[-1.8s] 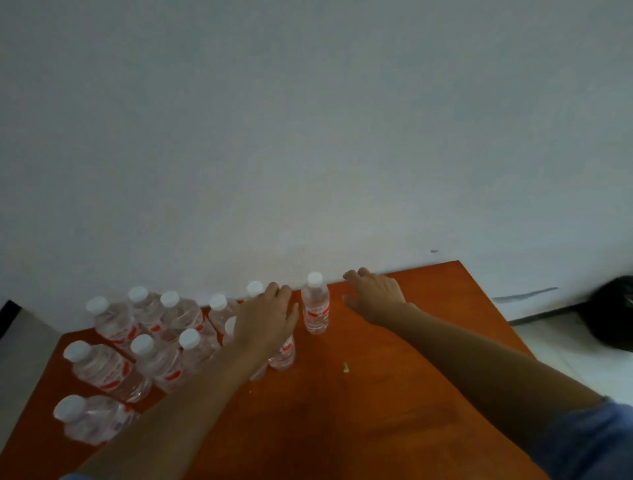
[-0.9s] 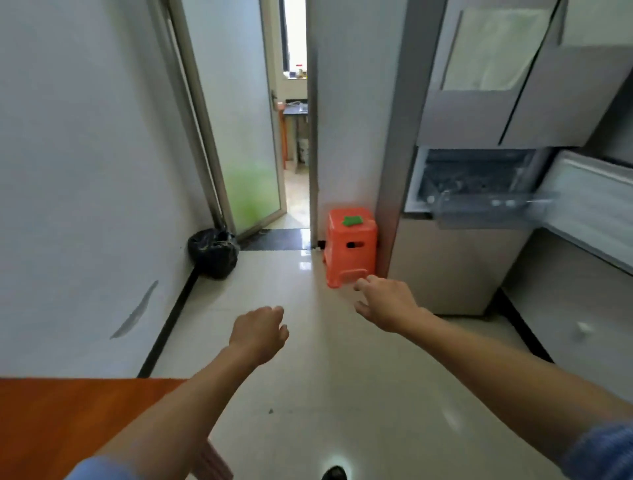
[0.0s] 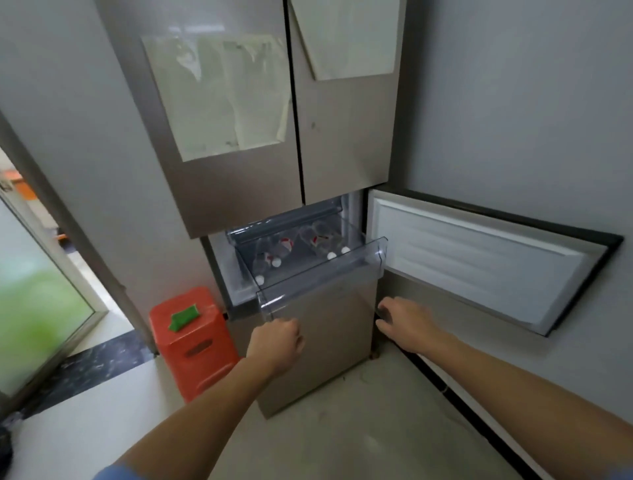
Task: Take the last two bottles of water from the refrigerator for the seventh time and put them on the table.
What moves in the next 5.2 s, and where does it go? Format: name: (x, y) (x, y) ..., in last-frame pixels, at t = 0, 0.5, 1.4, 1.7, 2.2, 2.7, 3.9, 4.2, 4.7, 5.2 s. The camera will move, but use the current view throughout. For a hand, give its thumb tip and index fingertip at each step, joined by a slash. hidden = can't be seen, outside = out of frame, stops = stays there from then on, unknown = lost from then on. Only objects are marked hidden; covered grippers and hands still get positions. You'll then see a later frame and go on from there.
clear water bottle with red label: (261, 267) (261, 267) (262, 261) (265, 266) (275, 247) (295, 241) hidden hidden hidden hidden
clear water bottle with red label: (320, 243) (320, 243) (321, 243) (325, 243) (327, 227) (343, 217) hidden hidden hidden hidden
left hand: (303, 333)/(293, 334) (296, 272)/(291, 276) (277, 273)/(261, 269) (271, 277)/(260, 280) (275, 256)/(265, 261) (284, 223)/(274, 228) unknown
right hand: (375, 319)/(379, 305) (346, 251)/(348, 245) (325, 259)/(331, 265) (329, 257)/(338, 262) (339, 227)/(346, 230) (342, 206)/(347, 203) unknown

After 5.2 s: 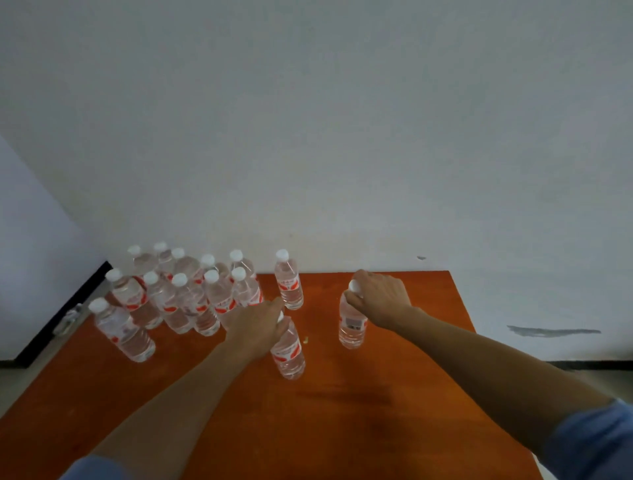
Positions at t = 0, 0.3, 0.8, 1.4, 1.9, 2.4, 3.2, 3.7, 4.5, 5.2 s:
clear water bottle with red label: (288, 349) (281, 309) (279, 308) (277, 301) stops
clear water bottle with red label: (352, 317) (323, 289) (319, 287) (318, 277) stops
left hand: (293, 311)/(284, 305) (283, 278)/(280, 271) (281, 261)/(277, 256) (506, 411)/(496, 397) unknown
right hand: (344, 286)/(358, 280) (313, 264)/(324, 258) (311, 266)/(319, 252) outside unknown

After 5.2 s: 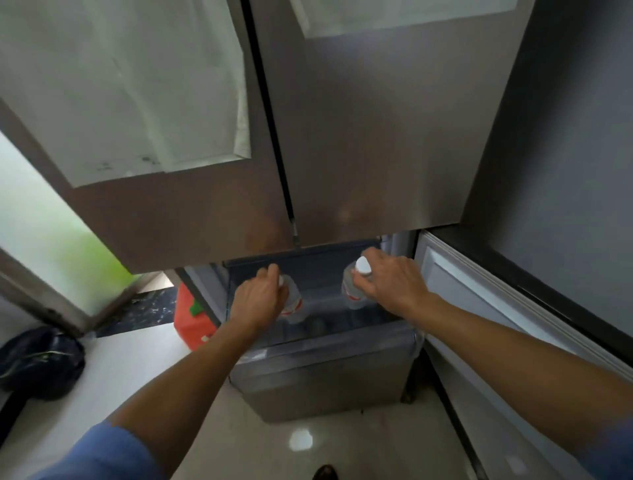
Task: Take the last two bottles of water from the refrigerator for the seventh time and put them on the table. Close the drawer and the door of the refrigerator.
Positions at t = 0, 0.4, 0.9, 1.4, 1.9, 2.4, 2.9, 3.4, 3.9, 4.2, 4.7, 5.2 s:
clear water bottle with red label: (290, 300) (135, 419) hidden hidden hidden hidden hidden hidden hidden hidden hidden hidden
clear water bottle with red label: (356, 284) (268, 363) outside hidden hidden hidden hidden hidden hidden hidden hidden hidden
left hand: (284, 281)/(274, 276) (115, 355)/(85, 370) unknown
right hand: (352, 268)/(368, 261) (223, 310)/(247, 294) outside unknown

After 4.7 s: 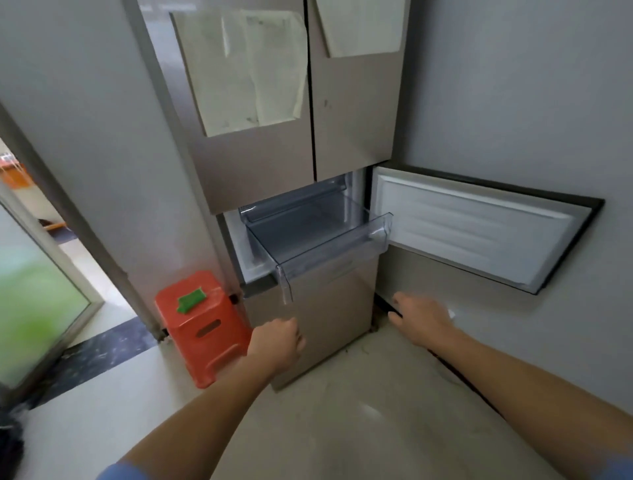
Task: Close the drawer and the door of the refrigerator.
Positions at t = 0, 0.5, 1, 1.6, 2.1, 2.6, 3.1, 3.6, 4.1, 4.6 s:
clear plastic refrigerator drawer: (316, 238) (334, 219) (327, 219) (307, 219) (304, 223) (296, 220) stops
refrigerator middle compartment door: (477, 228) (477, 228) (477, 228) (477, 228) (477, 228) (477, 228) (471, 226) (450, 256) (352, 251) (326, 227)
left hand: (303, 333)/(293, 334) (320, 259)/(312, 274) (301, 244)/(306, 256) (278, 230)/(279, 241) (281, 234)/(263, 229) (331, 238)/(324, 240) (416, 241)/(409, 245) (400, 261)/(391, 267) (313, 251)/(322, 270) (254, 235)/(239, 233)
right hand: (390, 309)/(397, 304) (371, 229)/(377, 243) (362, 219)/(357, 228) (340, 207)/(333, 210) (333, 208)/(331, 211) (378, 200)/(377, 199) (483, 180)/(490, 187) (457, 196)/(462, 211) (365, 227)/(360, 224) (311, 216)/(305, 210)

